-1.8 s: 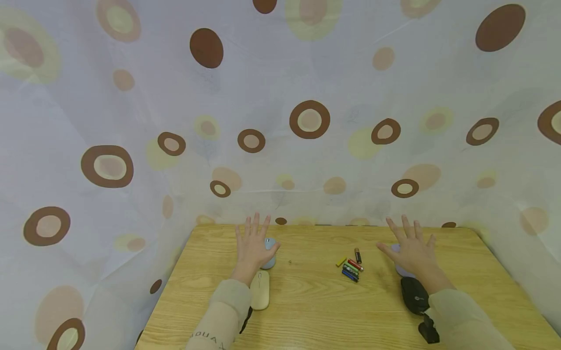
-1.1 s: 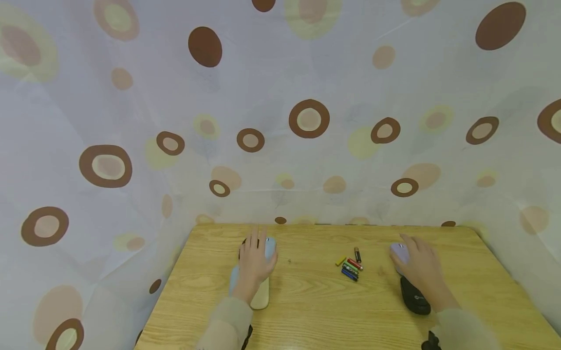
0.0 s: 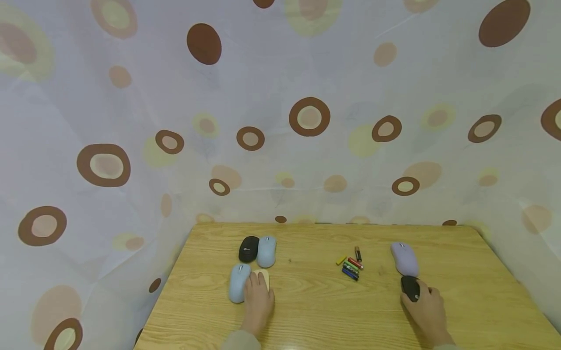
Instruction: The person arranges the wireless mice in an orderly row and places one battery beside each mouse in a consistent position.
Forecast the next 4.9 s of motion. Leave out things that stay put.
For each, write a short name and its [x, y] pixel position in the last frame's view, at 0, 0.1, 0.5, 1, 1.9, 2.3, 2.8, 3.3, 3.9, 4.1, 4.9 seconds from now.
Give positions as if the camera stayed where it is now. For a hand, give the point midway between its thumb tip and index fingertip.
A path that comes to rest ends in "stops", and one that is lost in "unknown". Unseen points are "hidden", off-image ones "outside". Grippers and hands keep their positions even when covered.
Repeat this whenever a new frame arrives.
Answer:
cream wireless mouse: [261, 286] [261, 286] [261, 287] [261, 286] [264, 286] [276, 283] [319, 282] [330, 286] stops
large black wireless mouse: [413, 292] [413, 292] [405, 292] [401, 298] stops
left hand: [273, 277] [273, 277] [272, 277] [272, 277] [274, 278] [286, 276] [328, 277] [338, 279] [338, 278] [339, 277] [287, 250]
right hand: [412, 284] [412, 284] [404, 284] [400, 290] stops

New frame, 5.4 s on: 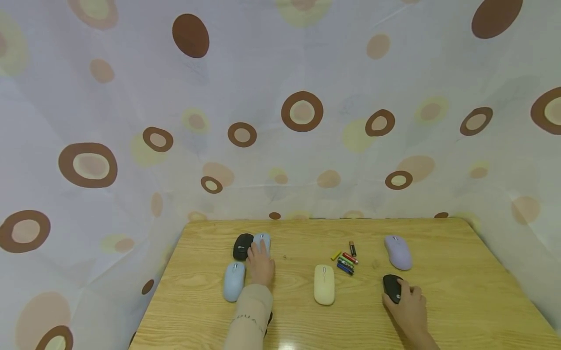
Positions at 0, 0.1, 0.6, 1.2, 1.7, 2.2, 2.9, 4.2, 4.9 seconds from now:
light blue wireless mouse: [262, 246] [262, 246] [263, 249] [265, 254] [259, 268] [258, 274] stops
left hand: [274, 246] [274, 246] [276, 248] [276, 252] [271, 265] [270, 272] [269, 276] stops
right hand: [394, 284] [394, 284] [394, 284] [394, 284] [394, 284] [395, 284] [397, 280] [397, 245] [397, 249]

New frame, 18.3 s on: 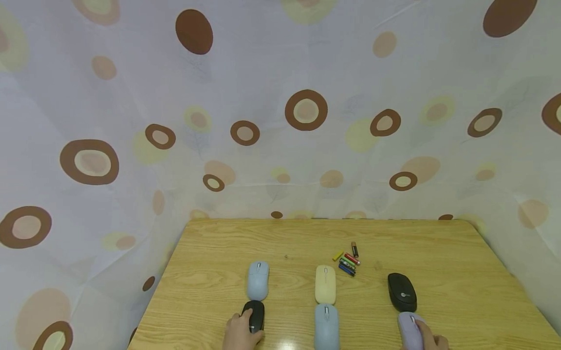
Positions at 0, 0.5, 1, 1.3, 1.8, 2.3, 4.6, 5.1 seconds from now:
blue and black battery: [346, 270] [346, 270] [346, 270] [344, 268] [341, 269] [342, 269] hidden [419, 293]

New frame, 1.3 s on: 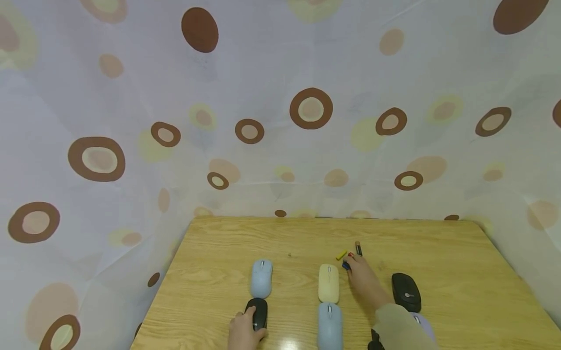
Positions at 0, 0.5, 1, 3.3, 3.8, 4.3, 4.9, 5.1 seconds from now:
blue and black battery: [347, 267] [345, 269] [346, 268] hidden [423, 294] stops

